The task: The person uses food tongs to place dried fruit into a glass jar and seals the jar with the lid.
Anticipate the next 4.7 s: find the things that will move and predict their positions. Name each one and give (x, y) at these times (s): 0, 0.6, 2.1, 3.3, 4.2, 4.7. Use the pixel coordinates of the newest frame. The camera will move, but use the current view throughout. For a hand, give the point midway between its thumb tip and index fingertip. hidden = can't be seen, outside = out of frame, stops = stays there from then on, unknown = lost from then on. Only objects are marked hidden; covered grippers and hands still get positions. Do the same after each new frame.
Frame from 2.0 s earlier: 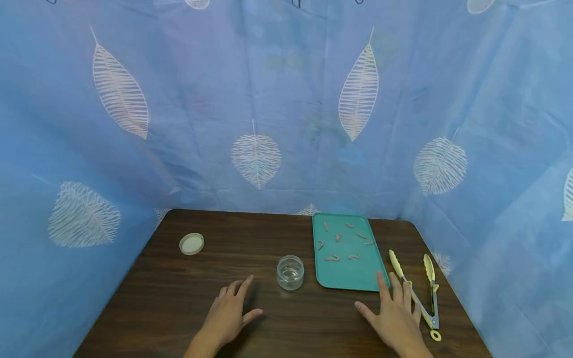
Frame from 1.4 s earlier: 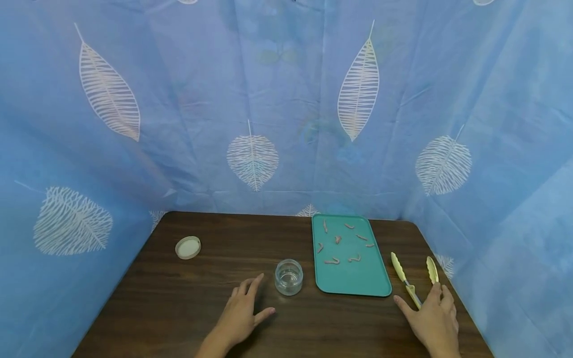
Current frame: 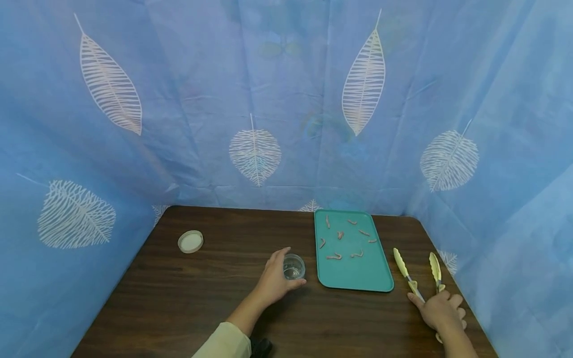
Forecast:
yellow-tipped metal food tongs: (425, 287) (425, 286) (416, 281) (380, 278) stops
right hand: (434, 299) (433, 297) (426, 288) (393, 283) stops

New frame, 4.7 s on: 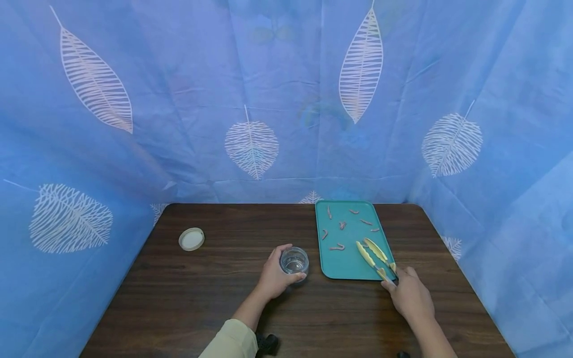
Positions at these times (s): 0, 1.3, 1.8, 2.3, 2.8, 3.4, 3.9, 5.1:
yellow-tipped metal food tongs: (384, 266) (351, 267) (334, 272) (326, 278) (331, 276) (343, 266) (355, 265) (357, 268)
dried fruit strip: (364, 245) (325, 243) (308, 251) (297, 262) stops
right hand: (397, 276) (365, 277) (348, 282) (340, 287) (345, 283) (355, 274) (368, 274) (369, 277)

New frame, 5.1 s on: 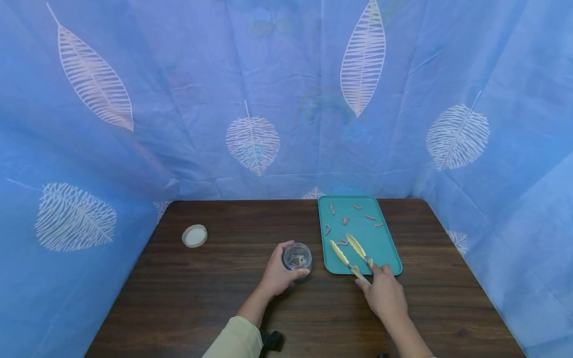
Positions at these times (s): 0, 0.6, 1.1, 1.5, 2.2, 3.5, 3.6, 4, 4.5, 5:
yellow-tipped metal food tongs: (360, 264) (362, 264) (360, 261) (344, 263) (326, 271) (361, 249) (362, 249) (366, 242) stops
dried fruit strip: (342, 243) (342, 243) (339, 240) (319, 240) (300, 260) hidden hidden hidden hidden hidden
right hand: (373, 273) (375, 272) (373, 271) (358, 273) (341, 279) (372, 259) (374, 258) (378, 251) stops

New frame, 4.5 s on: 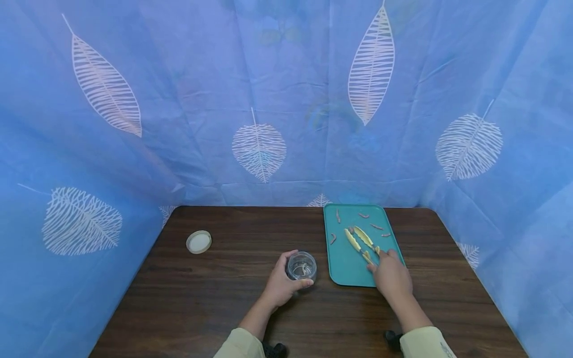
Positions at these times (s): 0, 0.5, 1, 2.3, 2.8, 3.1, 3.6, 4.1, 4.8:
yellow-tipped metal food tongs: (369, 250) (370, 250) (369, 251) (349, 279) (334, 288) (337, 287) (346, 285) (369, 270) (361, 257)
short dried fruit piece: (351, 231) (350, 230) (350, 230) (320, 248) (301, 260) (303, 269) hidden hidden hidden
right hand: (382, 260) (384, 260) (384, 263) (364, 293) (351, 302) (353, 299) (361, 294) (381, 276) (376, 265)

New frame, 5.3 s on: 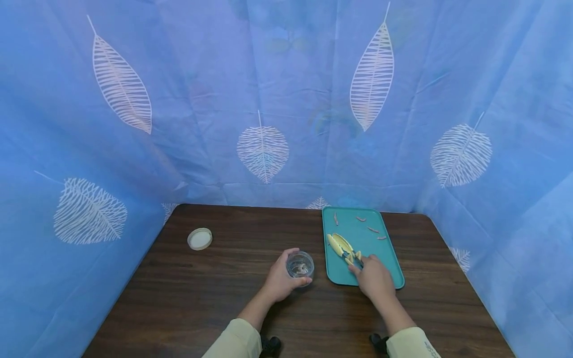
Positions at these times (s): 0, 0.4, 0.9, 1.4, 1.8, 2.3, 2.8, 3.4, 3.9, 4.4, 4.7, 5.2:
yellow-tipped metal food tongs: (349, 255) (353, 256) (356, 256) (356, 257) (351, 262) (343, 272) (334, 280) (340, 282) (347, 281) (368, 272) (376, 266) (387, 255)
dried fruit strip: (330, 241) (333, 242) (333, 242) (333, 241) (325, 244) (313, 252) (303, 261) (302, 270) hidden hidden hidden hidden
right hand: (363, 264) (367, 266) (369, 264) (370, 267) (366, 273) (356, 283) (347, 290) (353, 291) (358, 288) (377, 277) (387, 272) (400, 261)

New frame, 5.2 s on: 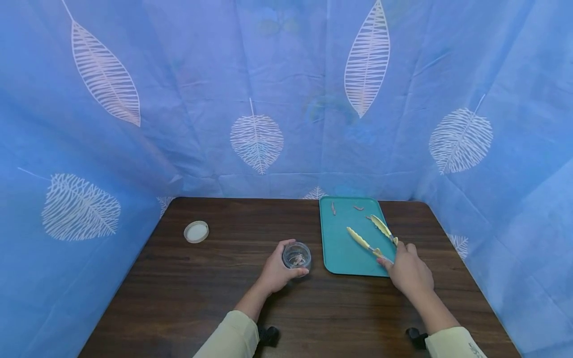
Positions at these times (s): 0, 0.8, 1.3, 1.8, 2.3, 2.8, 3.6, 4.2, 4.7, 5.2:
yellow-tipped metal food tongs: (384, 245) (388, 230) (388, 229) (390, 229) (381, 232) (357, 238) (329, 261) (336, 267) (355, 262) (377, 258)
dried fruit strip: (371, 220) (371, 220) (369, 219) (370, 217) (360, 216) (332, 221) (297, 240) (299, 257) hidden hidden
right hand: (397, 251) (403, 237) (404, 240) (404, 241) (396, 239) (372, 246) (344, 270) (348, 275) (367, 267) (389, 262)

